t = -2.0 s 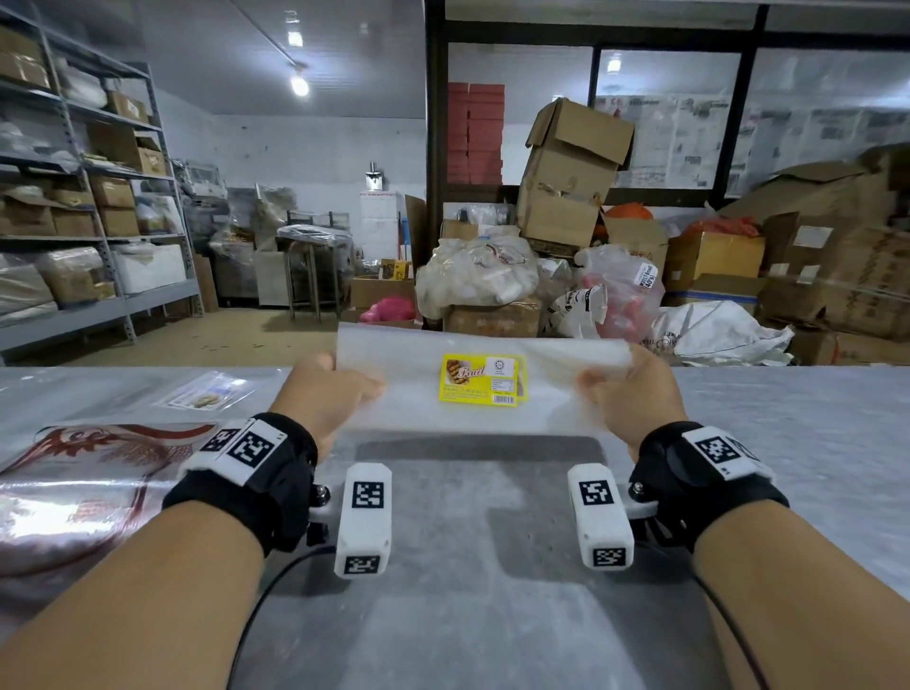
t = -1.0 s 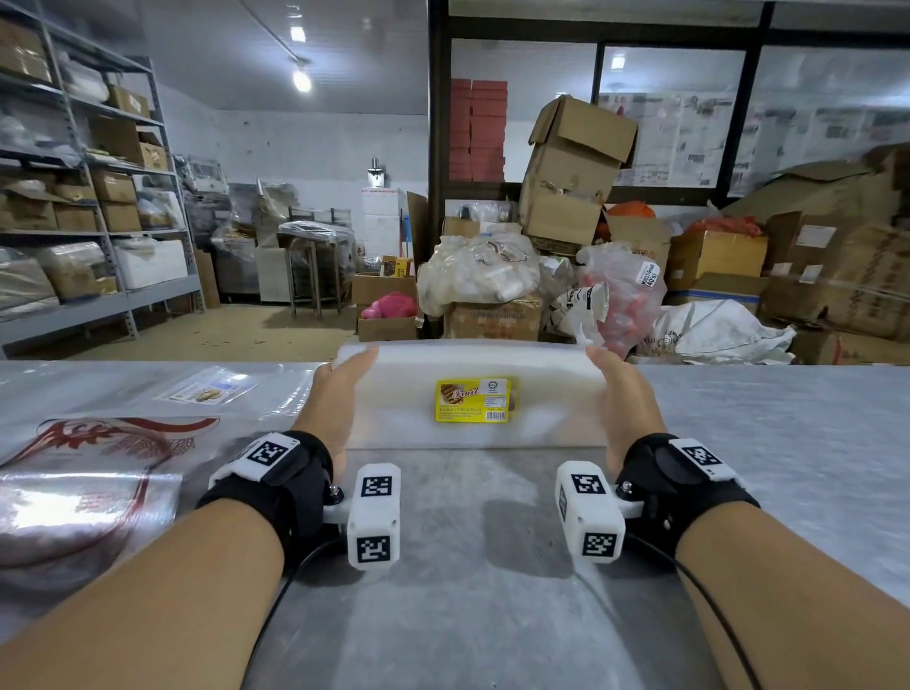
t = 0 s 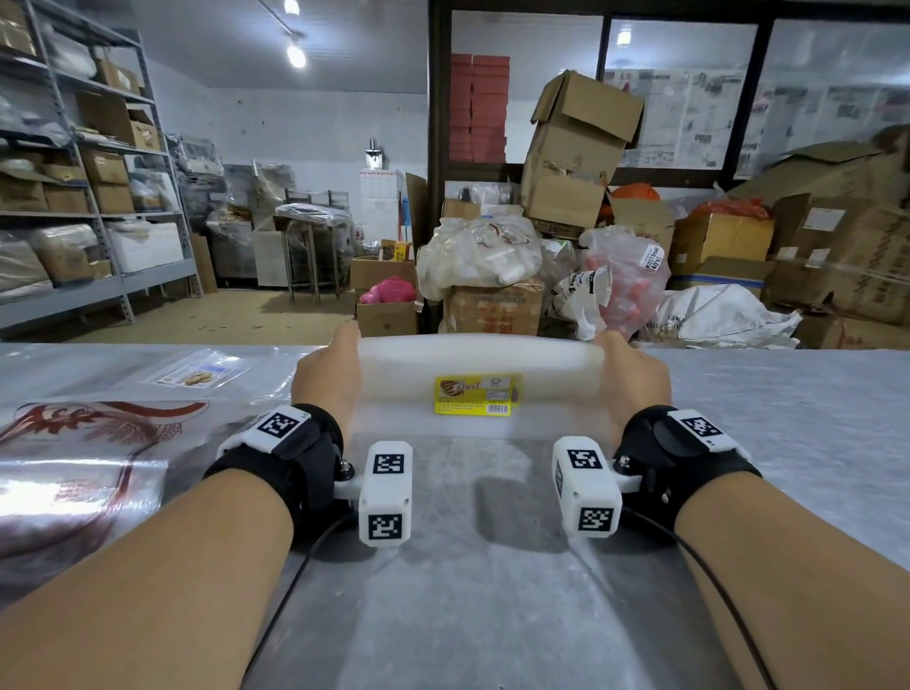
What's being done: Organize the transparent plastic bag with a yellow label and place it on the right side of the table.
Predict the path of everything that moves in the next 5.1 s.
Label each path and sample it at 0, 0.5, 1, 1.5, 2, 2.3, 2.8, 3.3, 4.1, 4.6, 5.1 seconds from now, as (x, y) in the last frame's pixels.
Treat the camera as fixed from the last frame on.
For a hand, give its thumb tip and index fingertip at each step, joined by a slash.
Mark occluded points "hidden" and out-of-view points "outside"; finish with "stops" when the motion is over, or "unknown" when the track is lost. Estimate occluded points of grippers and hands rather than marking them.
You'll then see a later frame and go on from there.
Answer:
left hand: (355, 327)/(361, 359) (352, 319)/(366, 352) (377, 290)/(349, 328) (378, 390)/(380, 370) (371, 384)/(379, 367) (380, 344)/(356, 345) (356, 337)/(339, 344) (357, 342)/(345, 348) (356, 339)/(345, 352) (351, 332)/(338, 337) (358, 345)/(328, 354)
right hand: (602, 342)/(595, 365) (568, 326)/(565, 345) (563, 377)/(569, 358) (572, 380)/(576, 360) (580, 386)/(572, 356) (572, 353)/(573, 347) (591, 338)/(586, 346) (582, 348)/(589, 347) (579, 362)/(589, 346) (576, 350)/(596, 335) (581, 371)/(598, 357)

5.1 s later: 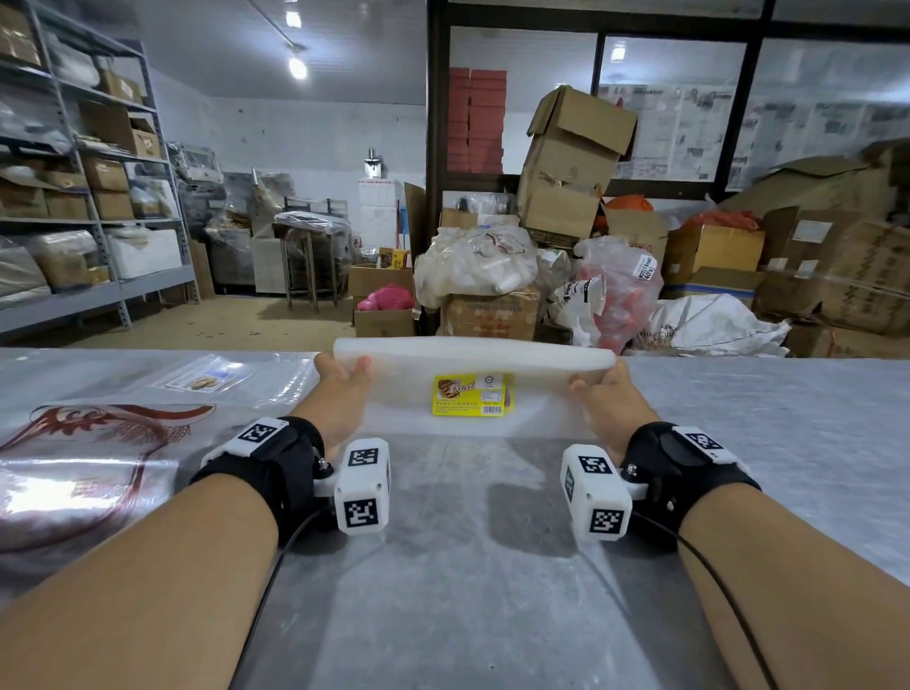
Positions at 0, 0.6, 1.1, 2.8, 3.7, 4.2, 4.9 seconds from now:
thick stack of plastic bags with yellow label: (473, 390) (474, 390) (514, 426) (655, 360) (671, 353) stops
left hand: (359, 352)/(330, 360) (363, 349)/(337, 362) (393, 408)/(389, 418) (581, 352)/(564, 357) (388, 338)/(387, 348) outside outside
right hand: (571, 377)/(588, 364) (570, 380)/(571, 379) (630, 412)/(638, 424) (723, 337)/(752, 352) (500, 335)/(501, 336) (64, 427)/(67, 417) outside

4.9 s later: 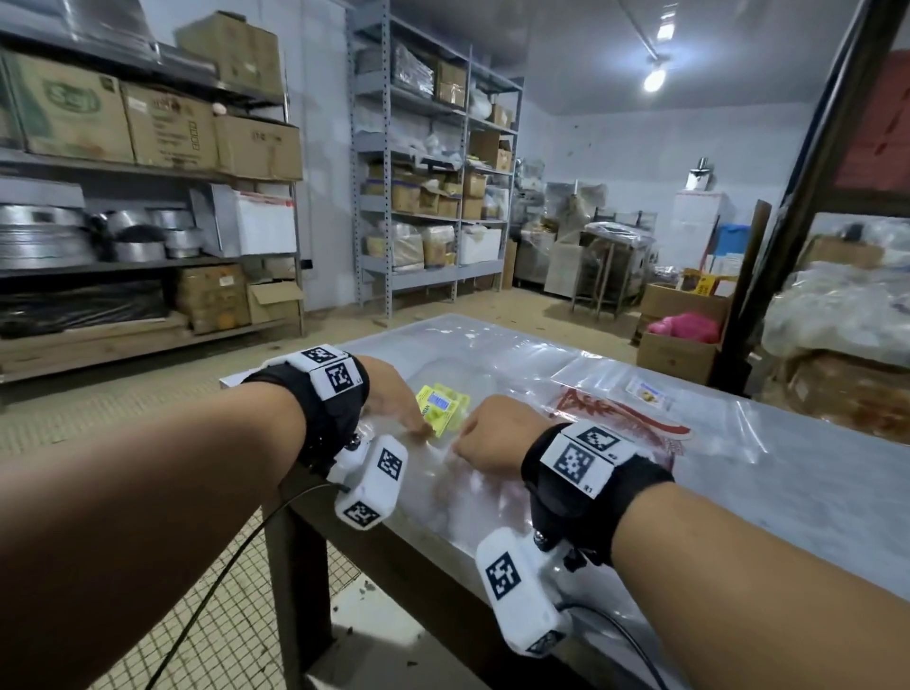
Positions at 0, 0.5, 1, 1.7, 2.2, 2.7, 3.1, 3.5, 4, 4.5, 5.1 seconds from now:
clear plastic bags with yellow-green labels: (441, 410) (443, 399) (522, 304) outside outside outside outside outside outside outside outside
left hand: (428, 430)/(395, 425) (424, 408)/(402, 391) (514, 298)/(501, 262) outside outside outside outside outside outside outside outside
right hand: (464, 442)/(464, 450) (459, 446)/(461, 452) (558, 339)/(564, 377) outside outside outside outside outside outside outside outside

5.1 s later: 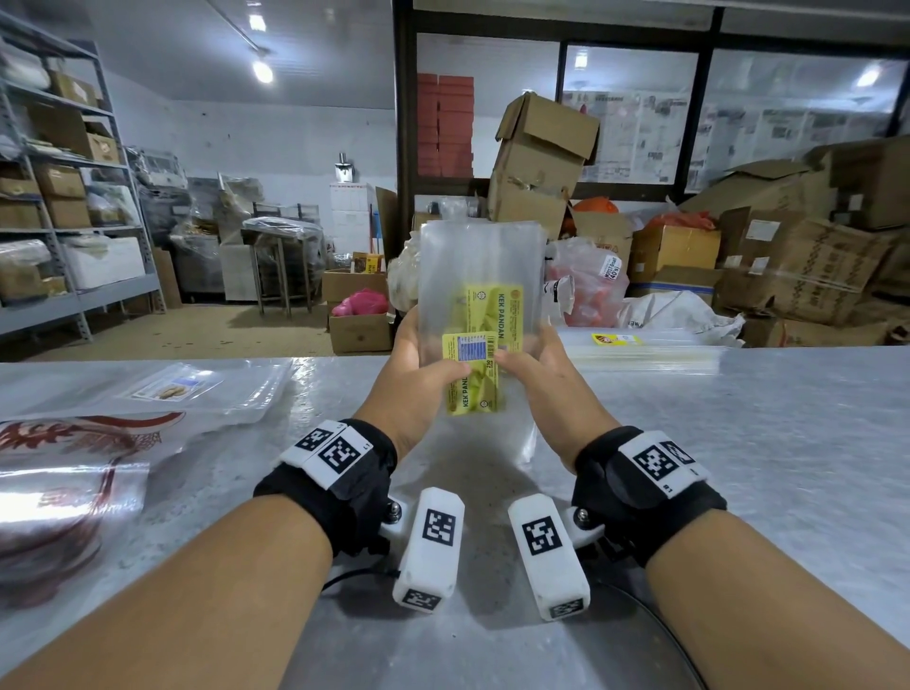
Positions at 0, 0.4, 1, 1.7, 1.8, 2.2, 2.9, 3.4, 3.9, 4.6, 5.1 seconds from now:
clear plastic bags with yellow-green labels: (481, 346) (480, 345) (478, 343) (480, 346) (480, 346) (479, 344) (481, 345) (488, 346) (423, 326) (426, 325) (466, 364)
left hand: (458, 369)/(444, 307) (460, 383)/(445, 309) (470, 377)/(447, 309) (459, 362)/(449, 319) (456, 363)/(436, 310) (462, 365)/(451, 301) (471, 367)/(451, 310) (470, 368)/(469, 326) (428, 342)/(426, 328) (433, 339)/(427, 336) (376, 358)/(365, 327)
right hand: (491, 350)/(505, 317) (487, 357)/(498, 320) (497, 360)/(494, 315) (509, 364)/(505, 349) (506, 360)/(491, 330) (503, 363)/(487, 327) (507, 366)/(489, 324) (505, 364)/(502, 350) (481, 364)/(501, 339) (502, 363)/(500, 346) (545, 380)/(545, 368)

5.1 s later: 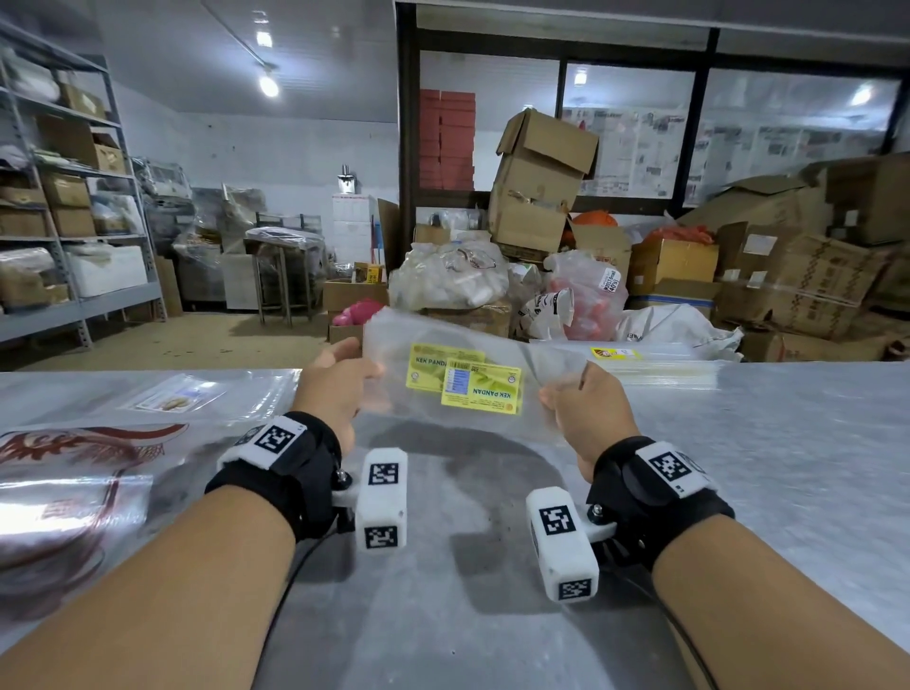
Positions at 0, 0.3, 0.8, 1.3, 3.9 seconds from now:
clear plastic bags with yellow-green labels: (466, 378) (474, 390) (471, 403) stops
left hand: (378, 372)/(368, 341) (386, 379)/(375, 360) (390, 385)/(372, 369) (405, 393)/(388, 374) (407, 397)/(403, 385)

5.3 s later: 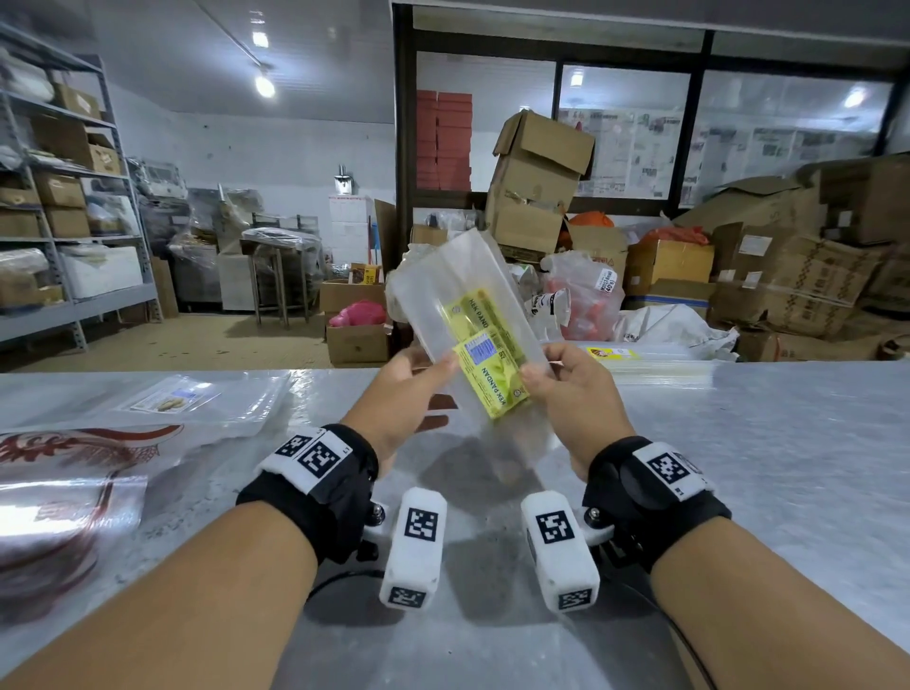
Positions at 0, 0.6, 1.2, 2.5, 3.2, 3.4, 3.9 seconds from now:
clear plastic bags with yellow-green labels: (482, 353) (477, 360) (475, 358) (474, 394) (467, 398) (465, 394) (467, 401)
left hand: (452, 351)/(448, 350) (450, 364)/(456, 348) (454, 367)/(454, 354) (402, 379)/(394, 359) (388, 392)/(380, 378) (395, 392)/(388, 371) (394, 403)/(382, 382)
right hand: (523, 374)/(520, 361) (490, 391)/(483, 356) (490, 390)/(486, 361) (556, 373)/(558, 382) (523, 380)/(548, 376) (525, 388)/(538, 374) (534, 394)/(544, 380)

